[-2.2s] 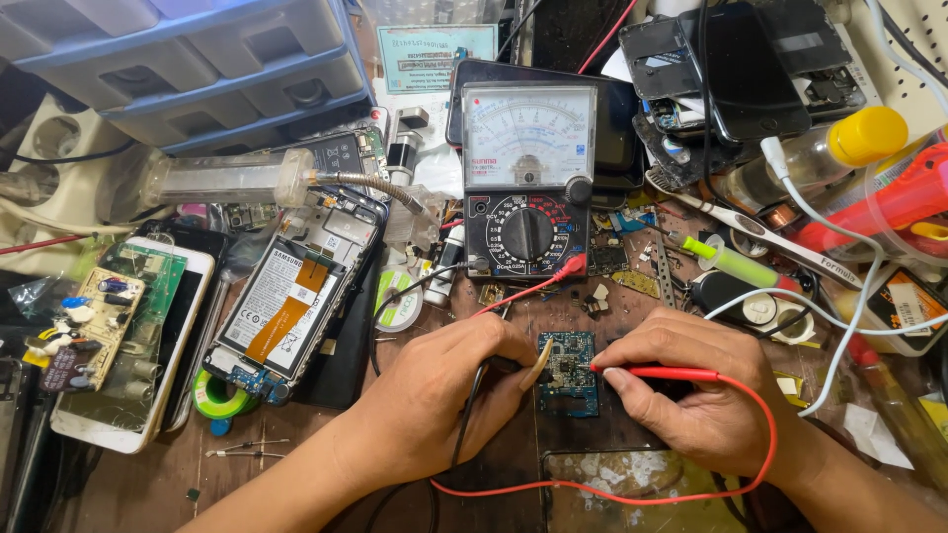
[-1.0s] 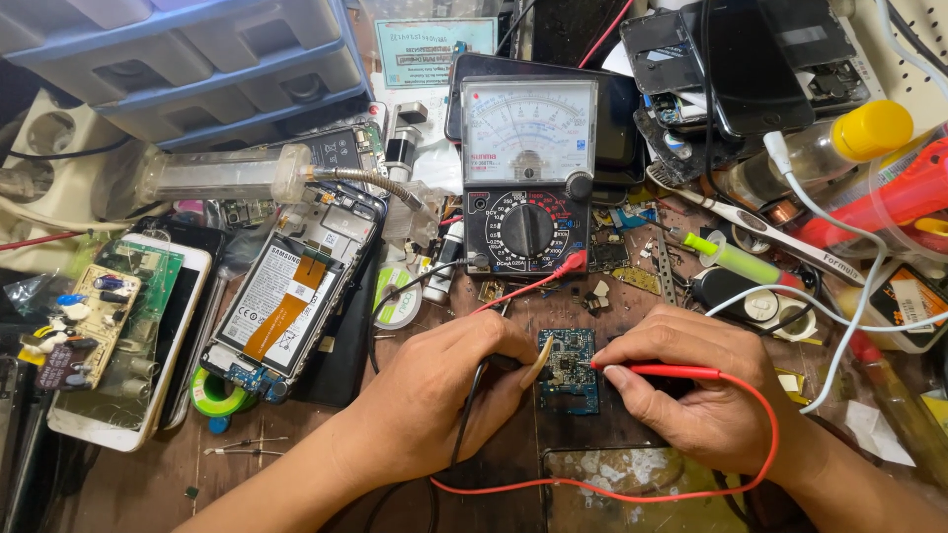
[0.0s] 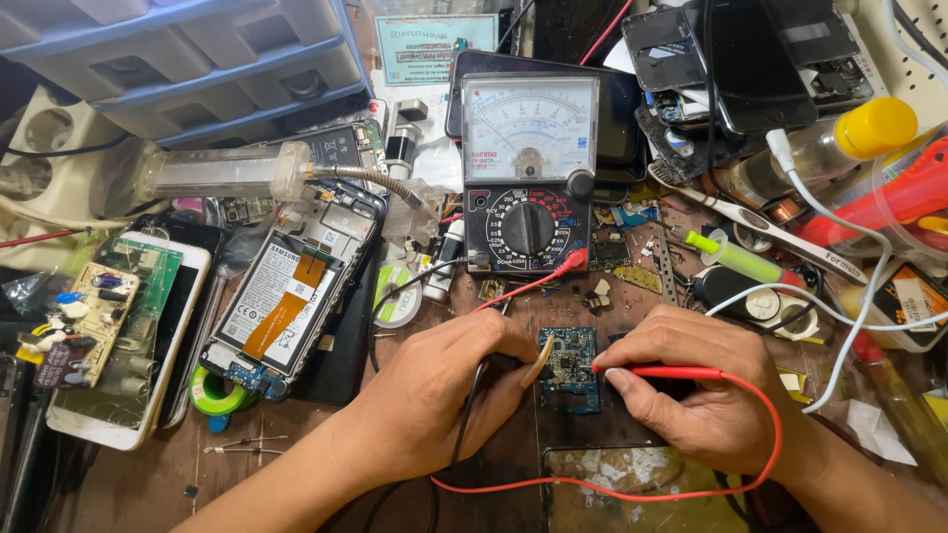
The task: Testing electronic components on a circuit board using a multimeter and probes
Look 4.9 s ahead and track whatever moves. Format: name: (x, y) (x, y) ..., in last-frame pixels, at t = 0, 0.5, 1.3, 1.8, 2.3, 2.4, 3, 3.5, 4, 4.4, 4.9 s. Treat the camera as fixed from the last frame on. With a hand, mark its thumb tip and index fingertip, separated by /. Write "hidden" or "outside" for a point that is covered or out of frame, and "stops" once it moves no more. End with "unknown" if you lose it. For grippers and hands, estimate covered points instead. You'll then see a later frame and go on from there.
red multimeter probe: (659, 372) (659, 372) (672, 390) (672, 393) (691, 385) (681, 385) (668, 391) (682, 372) (663, 382) stops
black multimeter probe: (501, 361) (501, 362) (507, 380) (506, 382) (504, 381) (505, 381) (507, 381) (490, 366) (505, 365) stops
left hand: (530, 370)/(527, 366) (527, 369)/(528, 366) (531, 384)/(547, 366) (522, 384)/(545, 370) (519, 378)/(541, 368) (524, 378)/(543, 367) (525, 384)/(548, 370) (524, 364)/(513, 362) (537, 374)/(535, 360) stops
right hand: (613, 370)/(601, 369) (613, 370)/(601, 369) (623, 385)/(605, 348) (623, 385)/(604, 355) (637, 369)/(634, 340) (630, 374)/(619, 346) (623, 380)/(603, 353) (635, 370)/(619, 355) (619, 379)/(607, 374) stops

